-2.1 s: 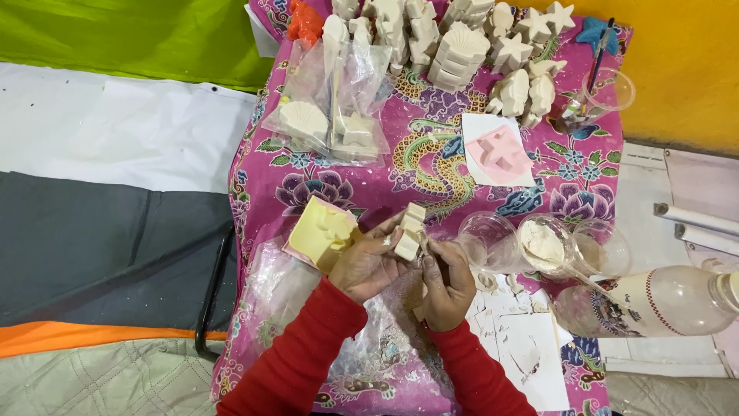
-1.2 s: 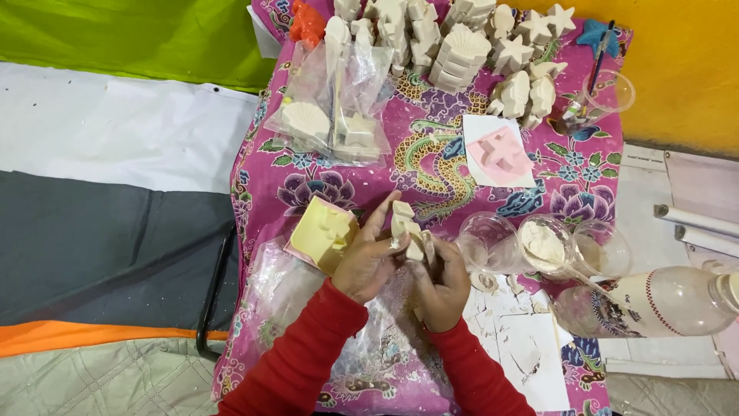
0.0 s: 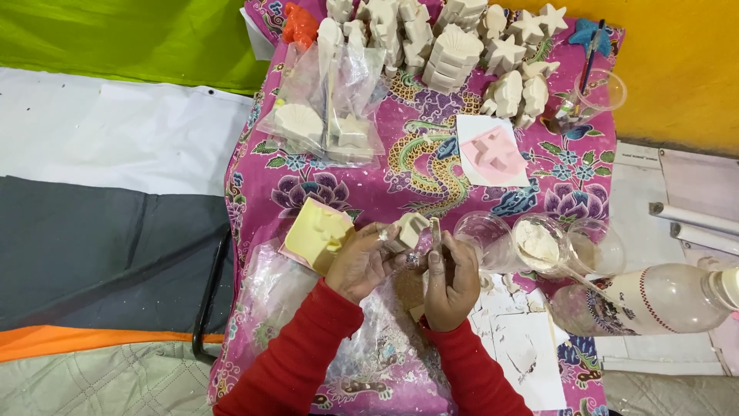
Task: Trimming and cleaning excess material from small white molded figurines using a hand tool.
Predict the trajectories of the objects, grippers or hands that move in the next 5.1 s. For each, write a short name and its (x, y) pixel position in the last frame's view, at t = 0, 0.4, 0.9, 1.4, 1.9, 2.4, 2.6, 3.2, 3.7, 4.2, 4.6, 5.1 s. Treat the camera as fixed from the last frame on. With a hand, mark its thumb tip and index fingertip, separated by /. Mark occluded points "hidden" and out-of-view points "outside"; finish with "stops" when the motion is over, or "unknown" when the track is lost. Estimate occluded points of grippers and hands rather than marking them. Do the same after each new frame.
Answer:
flat wooden scraping stick: (436, 237) (431, 236) (424, 237) (415, 239) (409, 245) (419, 238) (416, 242) (416, 235) (418, 241) (423, 240) (421, 239) (414, 243)
left hand: (396, 226)/(395, 228) (393, 227)/(400, 221) (398, 228)/(403, 219) (396, 222)/(403, 214) (388, 219)/(397, 210) (395, 228)/(405, 215) (387, 227)/(398, 206) (391, 227)/(403, 216) (392, 228)/(405, 214) (393, 232)/(408, 226) stops
right hand: (440, 253)/(447, 236) (437, 246)/(437, 233) (429, 252)/(426, 239) (424, 257)/(421, 243) (416, 259)/(416, 246) (430, 249)/(428, 239) (428, 254)/(425, 247) (428, 250)/(423, 241) (429, 257)/(427, 248) (436, 246)/(429, 241) (430, 250)/(428, 242) (422, 255)/(421, 247)

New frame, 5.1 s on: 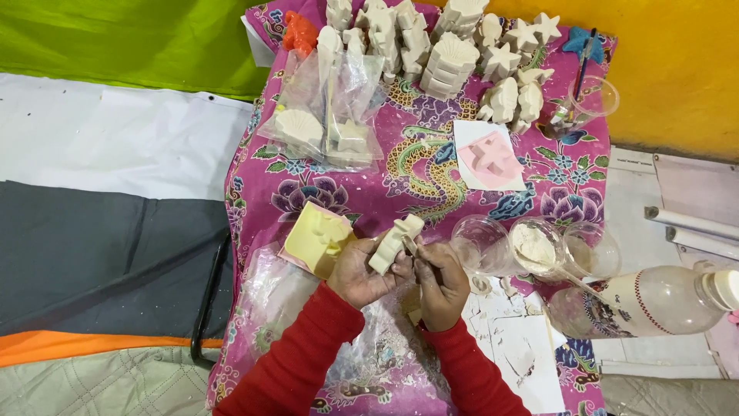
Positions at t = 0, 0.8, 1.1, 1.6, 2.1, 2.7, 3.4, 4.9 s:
white plaster figurine: (395, 244) (390, 239) (390, 237) (387, 234) (396, 237) (415, 254) (408, 255) (397, 246)
flat wooden scraping stick: (412, 246) (394, 261) (397, 262) (389, 260) (409, 258) (445, 253) (433, 244) (450, 242)
left hand: (390, 237)/(404, 234) (384, 230)/(398, 215) (383, 227)/(394, 212) (378, 223)/(389, 209) (386, 227)/(396, 215) (409, 252)/(418, 233) (412, 250)/(419, 247) (399, 236)/(406, 236)
right hand: (420, 257)/(419, 250) (406, 269)/(402, 262) (411, 269)/(401, 265) (404, 268)/(398, 262) (393, 268)/(413, 246) (439, 261)/(445, 252) stops

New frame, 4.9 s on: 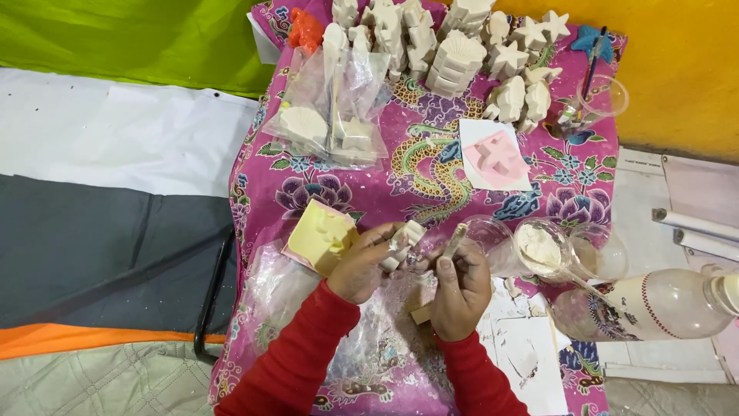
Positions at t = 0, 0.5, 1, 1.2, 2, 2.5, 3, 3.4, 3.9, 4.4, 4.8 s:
flat wooden scraping stick: (455, 242) (426, 232) (421, 235) (423, 232) (413, 239) (407, 235) (409, 234) (408, 236) (424, 238) (440, 231) (436, 235)
left hand: (404, 235)/(410, 236) (402, 230)/(413, 237) (400, 233)/(407, 239) (402, 231)/(410, 238) (397, 231)/(415, 226) (396, 238)/(406, 236) (400, 238)/(409, 237) (395, 234)/(402, 239) (404, 230)/(417, 240) (392, 224)/(412, 232) (387, 223)/(407, 230)
right hand: (447, 258)/(450, 247) (434, 253)/(433, 243) (431, 256)/(427, 250) (434, 252)/(430, 246) (428, 252)/(423, 246) (426, 249)/(424, 247) (426, 248)/(425, 247) (426, 250)/(426, 251) (441, 251)/(438, 248) (451, 254)/(451, 237) (444, 259)/(446, 243)

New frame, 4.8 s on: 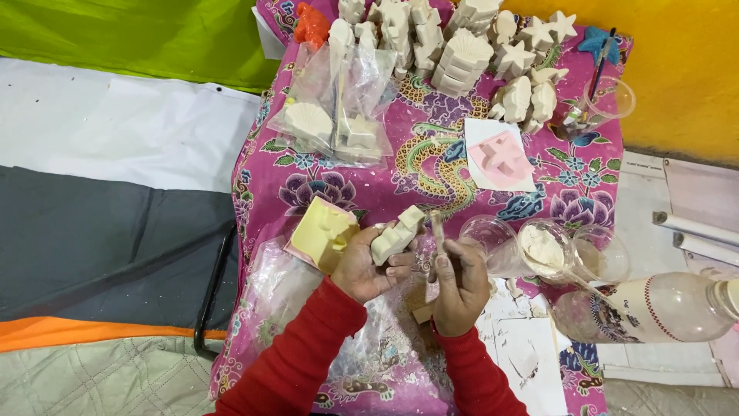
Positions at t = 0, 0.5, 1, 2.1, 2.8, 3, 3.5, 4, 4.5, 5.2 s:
flat wooden scraping stick: (439, 235) (404, 243) (404, 247) (397, 241) (399, 241) (400, 242) (390, 243) (392, 247) (405, 242) (405, 240)
left hand: (389, 222)/(410, 229) (396, 229)/(401, 231) (392, 235)/(402, 230) (386, 230)/(387, 224) (386, 232)/(391, 235) (388, 231)/(390, 237) (380, 232)/(384, 233) (374, 238)/(386, 240) (394, 222)/(417, 228) (400, 230)/(413, 231)
right hand: (447, 258)/(449, 243) (419, 264)/(416, 257) (416, 270)/(414, 260) (409, 261)/(405, 250) (413, 261)/(407, 252) (410, 257)/(410, 246) (411, 261)/(406, 251) (409, 260)/(405, 252) (419, 256)/(414, 248) (419, 256)/(417, 246)

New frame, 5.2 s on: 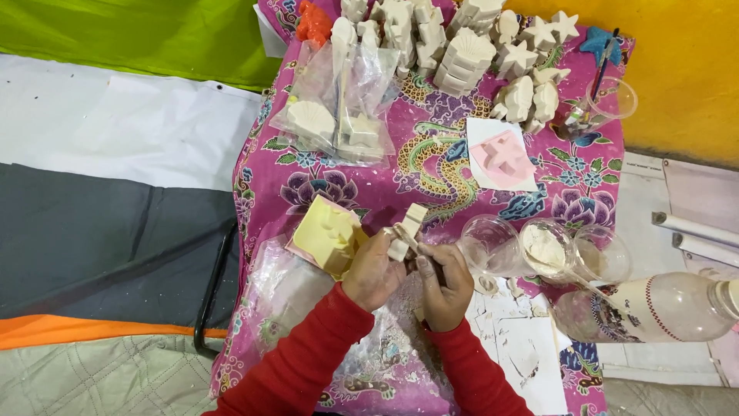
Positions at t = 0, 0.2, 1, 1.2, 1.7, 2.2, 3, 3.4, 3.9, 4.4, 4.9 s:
white plaster figurine: (406, 232) (403, 230) (398, 228) (393, 224) (398, 230) (394, 232) (400, 240) (409, 235) (409, 236) (409, 238) (417, 249)
flat wooden scraping stick: (409, 239) (396, 245) (405, 247) (385, 253) (401, 239) (394, 251) (429, 239) (429, 239) (443, 225) (439, 233) (441, 242)
left hand: (404, 229)/(416, 230) (394, 222)/(410, 225) (387, 216)/(410, 221) (382, 211)/(410, 217) (383, 218)/(397, 221) (388, 220)/(404, 217) (395, 219)/(410, 222) (410, 235)/(417, 217) (408, 236)/(415, 219) (402, 238)/(414, 221) (413, 255)/(421, 235)
right hand: (422, 256)/(420, 246) (415, 261)/(411, 252) (417, 260)/(415, 251) (404, 266)/(398, 258) (417, 259)/(411, 246) (416, 271)/(404, 257) (441, 263)/(439, 250) (440, 260)/(439, 247) (450, 248)/(452, 233) (445, 259)/(450, 241) (447, 260)/(441, 246)

